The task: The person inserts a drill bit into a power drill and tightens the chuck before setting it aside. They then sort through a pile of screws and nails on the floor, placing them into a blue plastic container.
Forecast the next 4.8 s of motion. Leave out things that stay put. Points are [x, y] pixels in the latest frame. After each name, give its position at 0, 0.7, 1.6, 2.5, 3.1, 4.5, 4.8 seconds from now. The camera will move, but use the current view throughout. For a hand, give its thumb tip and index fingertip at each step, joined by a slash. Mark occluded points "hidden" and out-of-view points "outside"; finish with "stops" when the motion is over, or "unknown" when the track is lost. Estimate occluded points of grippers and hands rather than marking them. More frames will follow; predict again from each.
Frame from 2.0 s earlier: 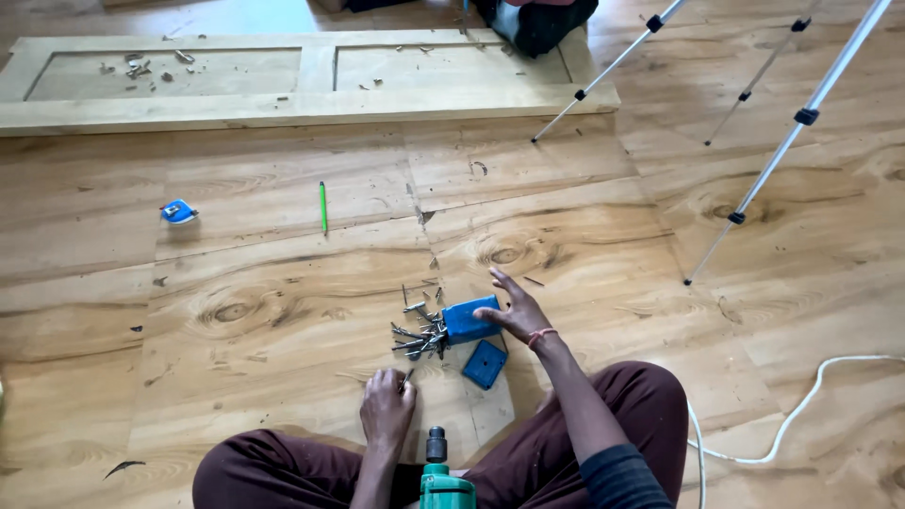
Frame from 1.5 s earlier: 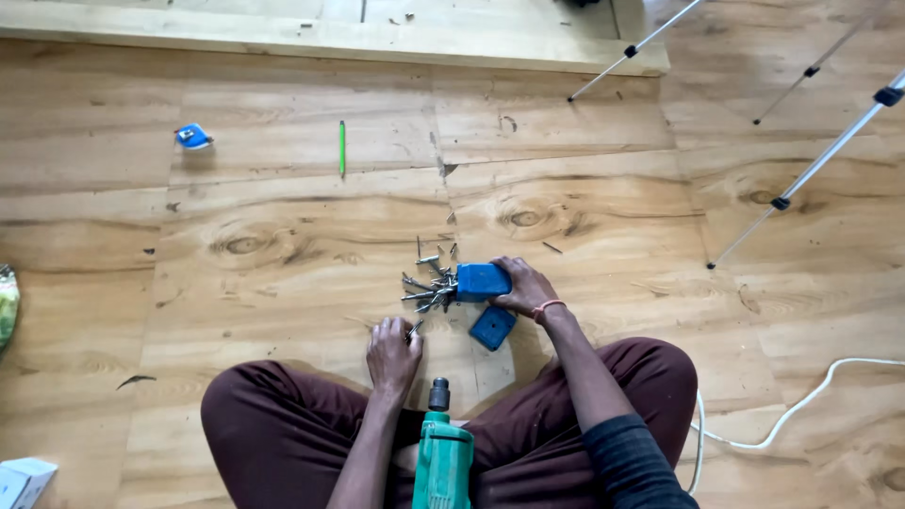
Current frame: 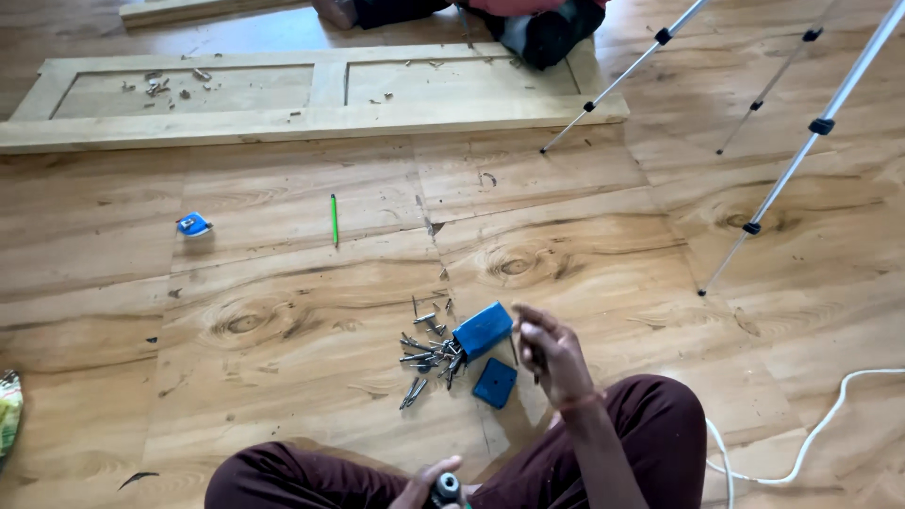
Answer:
green power drill: [447, 493] [448, 500] [445, 499] [432, 499] [427, 499] outside outside
thin drill bit: hidden [479, 458] [476, 445] [472, 437] [471, 436] [472, 431] [471, 429]
left hand: [441, 492]/[432, 455] [475, 484]/[454, 444] [459, 481]/[442, 439] [463, 476]/[440, 437] [460, 473]/[433, 443] [469, 470]/[442, 442] [462, 466]/[448, 447]
right hand: [526, 329]/[516, 309] [495, 450]/[488, 445] [474, 454]/[466, 449] [472, 444]/[465, 443] stops

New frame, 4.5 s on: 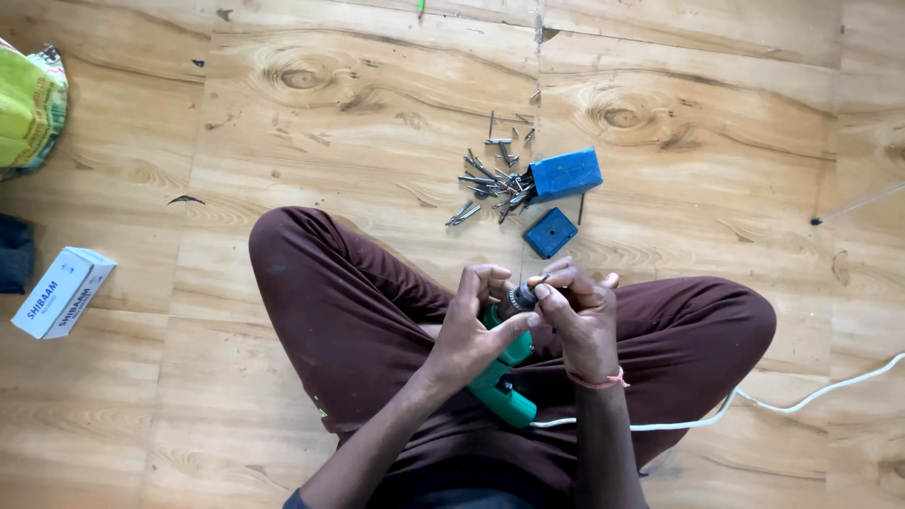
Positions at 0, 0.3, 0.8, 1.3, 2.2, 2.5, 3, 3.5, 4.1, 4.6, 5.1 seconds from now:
green power drill: [506, 349] [504, 348] [502, 348] [500, 347] [498, 345] [501, 347] [478, 366] [480, 361] [494, 371] [494, 375] [449, 365]
thin drill bit: [540, 280] [540, 278] [540, 276] [539, 270] [539, 267] [534, 272] [524, 281] [494, 266] [507, 268] [512, 268] [491, 257]
metal chuck key: hidden hidden hidden hidden hidden hidden [594, 286] [613, 264] [588, 269] [513, 295] [506, 305]
left hand: [536, 318]/[511, 281] [528, 312]/[513, 287] [526, 315]/[518, 286] [518, 302]/[520, 281] [512, 293]/[522, 288] [520, 302]/[527, 289] [515, 297]/[522, 307] [495, 272]/[506, 293] [492, 272]/[516, 294] [498, 276]/[514, 293] [468, 274]/[484, 271]
right hand: [541, 287]/[537, 288] [539, 288]/[535, 287] [540, 283]/[532, 285] [543, 278]/[535, 278] [550, 281]/[535, 274] [546, 280]/[542, 274] [601, 291]/[604, 253] [617, 270]/[622, 235] [597, 278]/[586, 282] [512, 327]/[518, 315] [492, 339]/[496, 317]

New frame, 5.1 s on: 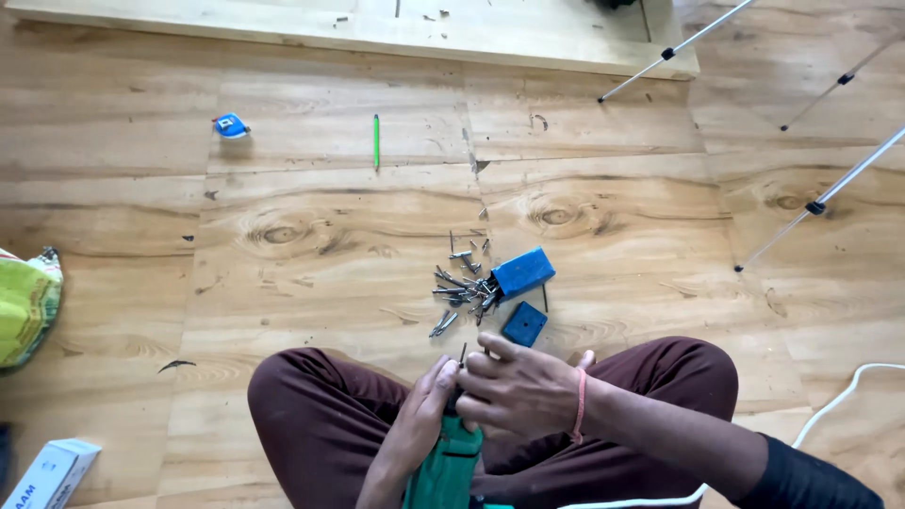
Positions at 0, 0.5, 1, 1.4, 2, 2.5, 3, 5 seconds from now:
green power drill: [445, 467] [461, 465] [477, 470] [483, 481] [512, 473] [495, 443] [487, 432] hidden
thin drill bit: [462, 352] [472, 375] [506, 372] [493, 405] [508, 404] [477, 373] [480, 374] hidden
metal chuck key: [484, 392] [478, 404] [490, 420] [501, 434] [533, 448] [511, 409] hidden hidden
left hand: [445, 371]/[459, 367] [462, 393]/[468, 405] [490, 398]/[489, 410] [484, 417]/[485, 422] [513, 424]/[508, 418] [483, 394]/[476, 392] [486, 393]/[476, 388] unknown
right hand: [478, 428]/[476, 404] [468, 456]/[488, 418] [513, 454]/[509, 440] [490, 477]/[504, 447] [524, 430]/[532, 441] [520, 422]/[503, 400] [523, 414]/[510, 405] unknown

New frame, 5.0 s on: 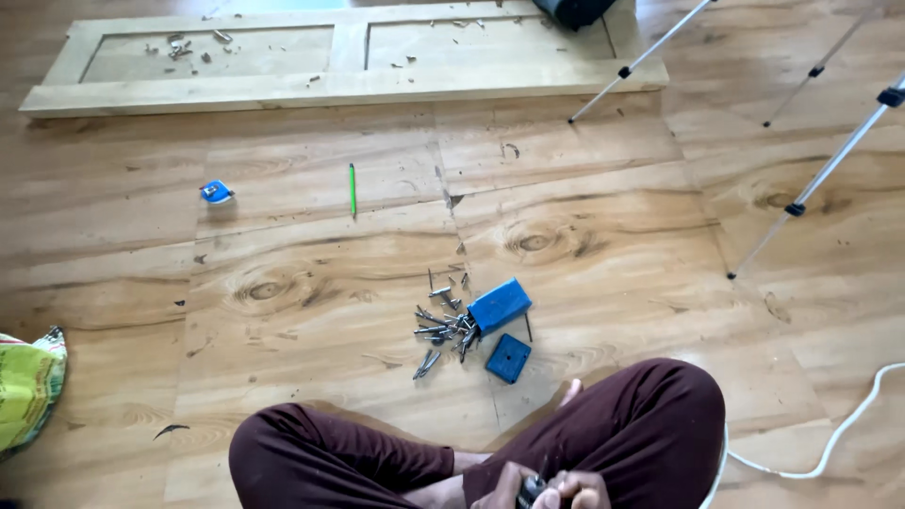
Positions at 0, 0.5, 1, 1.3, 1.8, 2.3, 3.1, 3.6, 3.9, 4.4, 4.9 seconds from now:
green power drill: hidden [537, 472] [510, 482] [481, 478] [471, 502] [476, 498] [475, 499] [472, 473] [473, 474] stops
thin drill bit: hidden [548, 441] [506, 411] [488, 391] [488, 396] [487, 402] [465, 401] [456, 405] stops
metal chuck key: hidden [568, 470] [580, 461] [551, 422] [498, 429] hidden hidden hidden hidden hidden hidden

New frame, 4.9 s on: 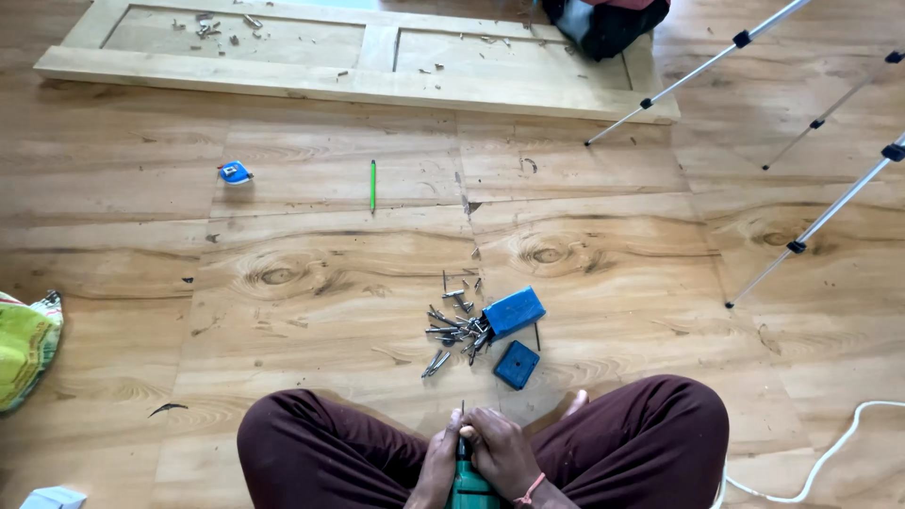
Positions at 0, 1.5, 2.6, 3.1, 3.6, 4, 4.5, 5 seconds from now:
green power drill: [472, 486] [487, 505] outside [492, 485] [496, 475] [492, 484] [496, 487] [524, 478]
thin drill bit: [462, 409] [491, 391] hidden hidden hidden hidden hidden [519, 408]
left hand: [453, 417]/[479, 423] [476, 397]/[496, 408] [487, 404]/[508, 436] [475, 402]/[490, 434] [482, 401]/[502, 428] [481, 407]/[502, 430] [487, 403]/[504, 425] [530, 414]/[519, 429]
right hand: [466, 431]/[469, 424] [506, 448]/[506, 437] [508, 455]/[499, 445] [497, 445]/[488, 432] [492, 421]/[491, 423] [487, 415]/[483, 395] [497, 415]/[501, 419] [565, 430]/[541, 440]

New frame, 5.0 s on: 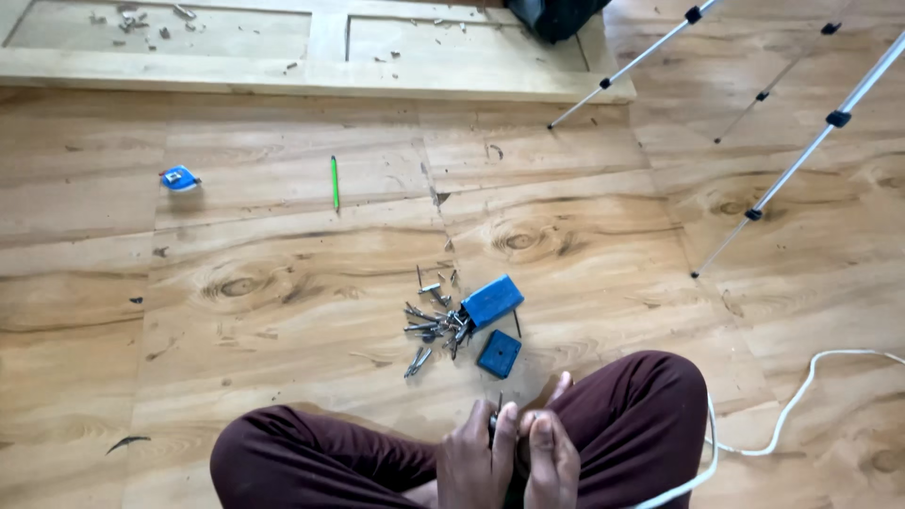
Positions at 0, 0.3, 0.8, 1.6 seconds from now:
green power drill: [509, 474] [511, 474] [495, 482] [474, 489]
metal chuck key: hidden hidden [525, 450] [497, 457]
left hand: [511, 409]/[500, 425] [507, 420]/[487, 422] [518, 415]/[497, 422] [485, 407]/[474, 426]
right hand: [546, 420]/[523, 432] [546, 424]/[519, 437] [538, 448]/[527, 428] [488, 474]/[490, 454]

